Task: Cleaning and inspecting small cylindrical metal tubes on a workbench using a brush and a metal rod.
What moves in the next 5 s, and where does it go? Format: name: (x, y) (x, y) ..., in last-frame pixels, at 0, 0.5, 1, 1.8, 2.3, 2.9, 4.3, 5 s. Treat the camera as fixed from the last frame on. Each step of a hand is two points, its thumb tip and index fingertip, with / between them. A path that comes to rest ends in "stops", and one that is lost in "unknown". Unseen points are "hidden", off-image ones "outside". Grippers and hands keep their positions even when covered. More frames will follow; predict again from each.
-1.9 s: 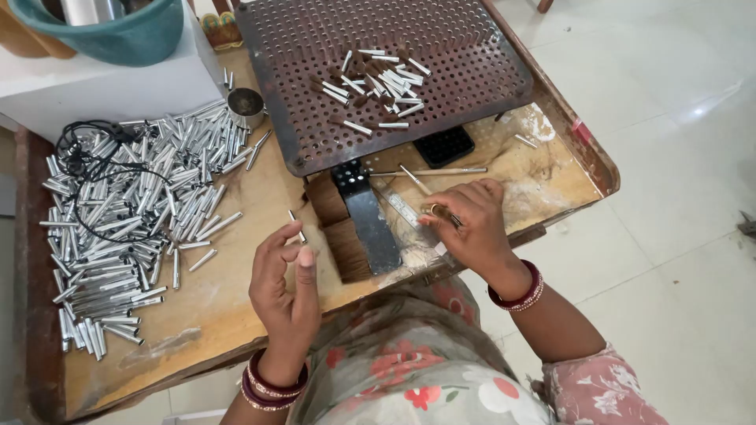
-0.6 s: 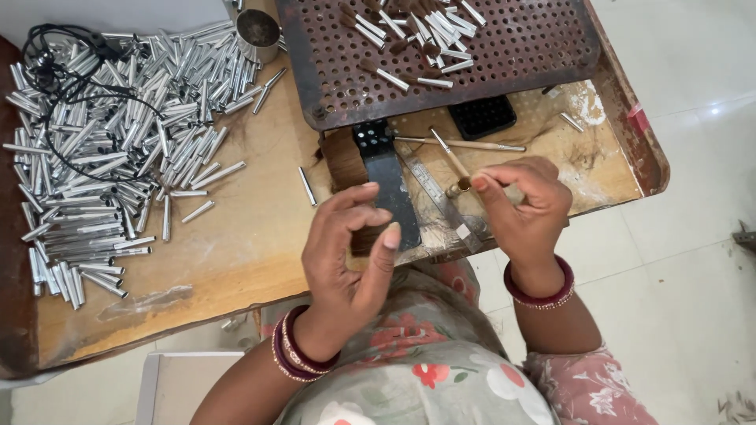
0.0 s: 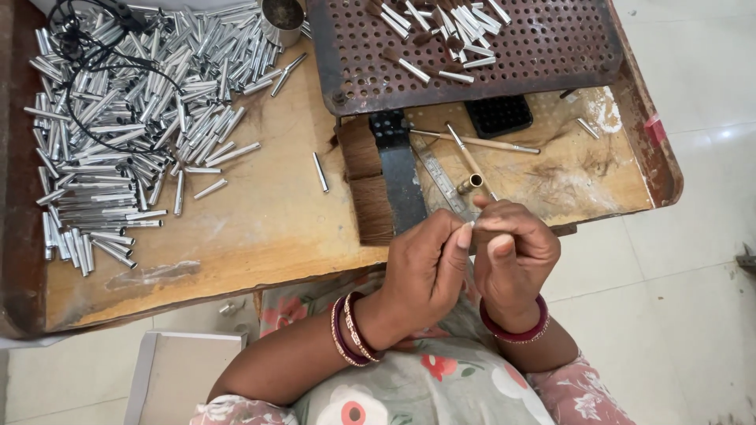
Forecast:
wooden rod with metal tips: (472, 164) (472, 164) (472, 164) (472, 164) (472, 164) (472, 164) (500, 174) (441, 242)
silver metal tube: hidden hidden hidden (386, 218) (454, 255) (449, 261) (393, 220) (385, 217)
tuft of brown bristles: (475, 227) (468, 243) hidden hidden (469, 255) hidden hidden hidden
left hand: (467, 231)/(465, 240) (462, 258)/(454, 260) (219, 148)/(222, 147) (371, 227)/(377, 219) (438, 257)/(445, 245) (428, 264)/(439, 250) (394, 224)/(393, 219) (385, 221)/(383, 221)
right hand: (504, 244)/(494, 234) (472, 243)/(479, 241) (507, 228)/(515, 220) (484, 237)/(486, 231) (486, 252)/(480, 247) (449, 269)/(465, 247) (506, 183)/(517, 176) (460, 250)/(468, 241)

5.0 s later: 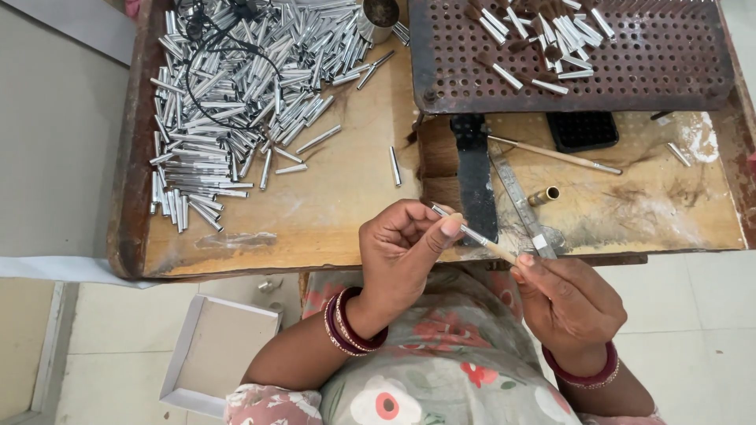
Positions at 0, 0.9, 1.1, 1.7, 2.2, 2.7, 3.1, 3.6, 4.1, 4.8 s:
wooden rod with metal tips: (501, 253) (565, 196) stops
silver metal tube: (449, 220) (505, 291) (504, 296) (512, 293) (560, 295) (559, 293) hidden hidden hidden hidden
tuft of brown bristles: hidden (486, 273) (490, 273) (503, 271) (549, 275) (548, 273) hidden hidden hidden hidden
left hand: (449, 223)/(446, 224) (485, 276)/(487, 273) (482, 271)/(485, 274) (508, 294)/(517, 298) (518, 335)/(515, 309) (514, 340)/(512, 306) (427, 228)/(426, 200) (451, 265)/(419, 195) (418, 252)/(413, 217) (443, 256)/(433, 229)
right hand: (517, 263)/(528, 256) (503, 303)/(517, 290) (504, 307)/(517, 294) (503, 324)/(520, 306) (571, 300)/(569, 290) (572, 297)/(570, 290) (593, 120)/(605, 103) (476, 254)/(485, 243) (444, 238)/(453, 239) (493, 266)/(504, 258)

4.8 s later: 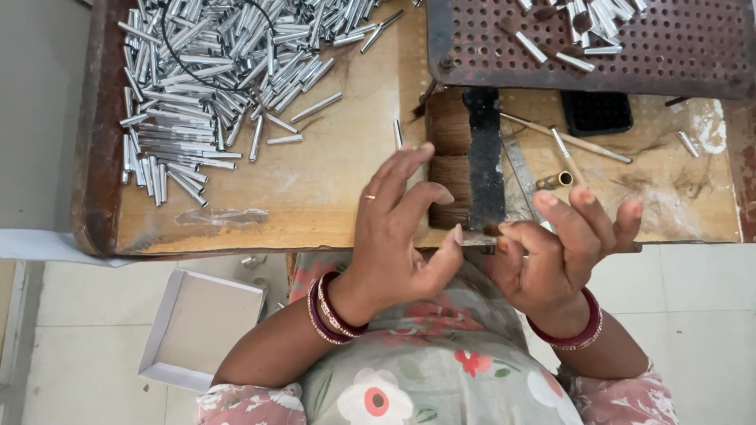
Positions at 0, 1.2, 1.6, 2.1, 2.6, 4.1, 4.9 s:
small brass cylinder cup: (555, 181) (555, 181) (555, 181) (560, 173) (565, 166) hidden (570, 174)
tuft of brown bristles: (493, 230) (539, 239) (577, 169) hidden hidden hidden (562, 226)
left hand: (452, 230)/(443, 200) (543, 250)/(538, 255) (571, 198)/(604, 102) (543, 183)/(591, 124) (524, 174)/(526, 120) (453, 183)/(440, 164) (553, 224)/(548, 226)
right hand: (506, 243)/(516, 234) (535, 257)/(544, 239) (596, 167)/(592, 168) (568, 182)/(572, 170) (552, 180)/(595, 142) (563, 174)/(580, 167) (592, 234)/(575, 226)

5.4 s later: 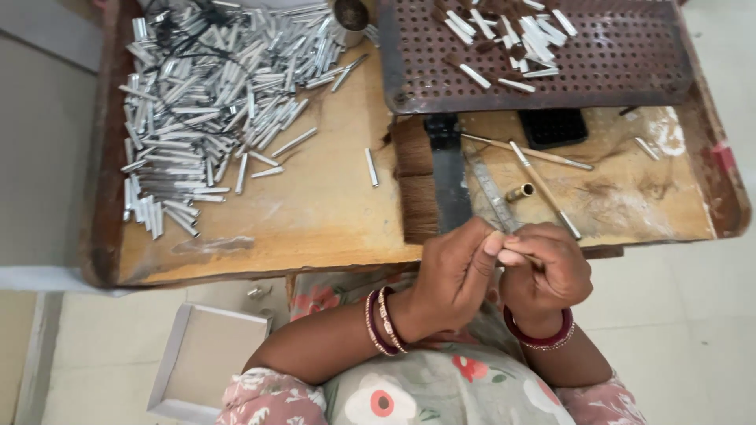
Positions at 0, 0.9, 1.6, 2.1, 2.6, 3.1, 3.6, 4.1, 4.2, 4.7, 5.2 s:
wooden rod with metal tips: (545, 190) (545, 190) (545, 190) (545, 190) (545, 190) (545, 190) (545, 190) (565, 178) (550, 221) (484, 244) (550, 173)
silver metal tube: hidden hidden (500, 279) (503, 261) (500, 266) (482, 259) (492, 267) (427, 219) (418, 210) (429, 215) (488, 257)
tuft of brown bristles: (502, 238) hidden (507, 255) (520, 263) (516, 262) (511, 260) hidden hidden hidden hidden hidden
left hand: (498, 239)/(496, 253) (285, 106)/(284, 96) (502, 286)/(506, 284) (488, 260)/(489, 248) (481, 261)/(482, 249) (474, 262)/(472, 250) (489, 279)/(489, 268) (429, 221)/(429, 214) (417, 216)/(418, 210) (429, 221)/(429, 216) (485, 260)/(487, 256)
right hand: (499, 244)/(513, 239) (565, 238)/(569, 230) (535, 252)/(533, 245) (537, 262)/(531, 254) (504, 274)/(522, 259) (508, 286)/(531, 241) (515, 292)/(522, 248) (558, 186)/(572, 185) (542, 220)/(553, 216) (495, 252)/(509, 246) (510, 275)/(522, 243)

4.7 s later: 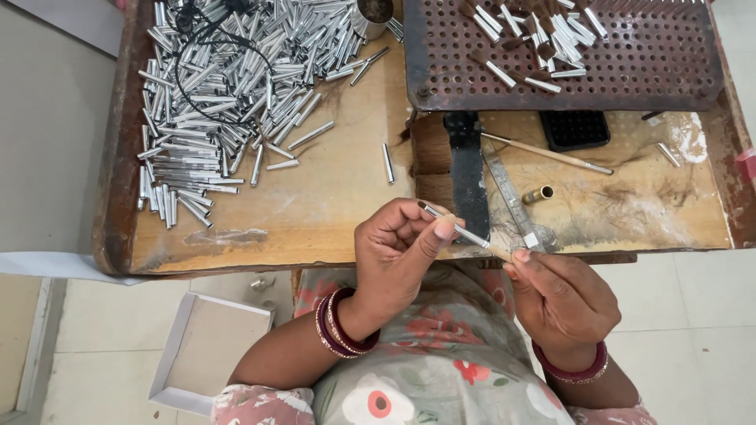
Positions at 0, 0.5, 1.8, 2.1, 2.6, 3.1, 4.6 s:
wooden rod with metal tips: (496, 250) (559, 184) stops
silver metal tube: (441, 218) (501, 264) (503, 285) (563, 285) (550, 290) (614, 91) hidden
tuft of brown bristles: hidden hidden (493, 265) (556, 269) (538, 272) hidden hidden
left hand: (441, 225)/(441, 219) (497, 266)/(499, 262) (500, 286)/(508, 285) (518, 314)/(520, 279) (510, 335)/(502, 307) (434, 223)/(424, 210) (436, 242)/(434, 226)
right hand: (506, 258)/(521, 253) (521, 282)/(535, 250) (498, 317)/(515, 300) (554, 283)/(568, 278) (554, 293)/(553, 287) (625, 104)/(623, 103) (447, 230)/(459, 230)

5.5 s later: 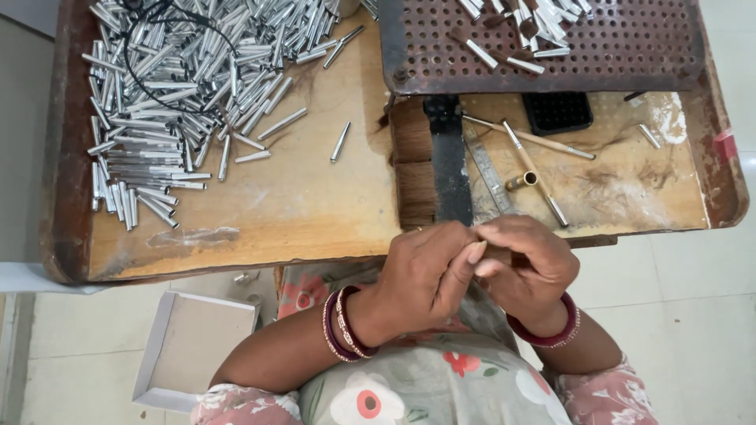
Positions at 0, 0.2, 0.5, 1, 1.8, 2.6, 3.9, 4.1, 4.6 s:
small brass cylinder cup: (522, 181) (522, 181) (522, 181) (536, 179) (556, 177) (535, 179) (527, 181) stops
tuft of brown bristles: (486, 243) (484, 246) (535, 169) hidden hidden hidden (527, 232) (526, 240) hidden
left hand: (480, 248)/(472, 253) (478, 249)/(476, 252) (519, 206)/(522, 122) (514, 182)/(551, 123) (395, 181)/(382, 181) (389, 186)/(376, 175) (516, 224)/(512, 235) (515, 233)/(511, 245) (338, 127)/(345, 111)
right hand: (476, 262)/(491, 237) (500, 252)/(506, 239) (550, 166)/(550, 168) (533, 184)/(541, 165) (524, 183)/(542, 167) (507, 183)/(533, 172) (556, 243)/(547, 226) (518, 254)/(529, 222) (563, 239)/(572, 227)

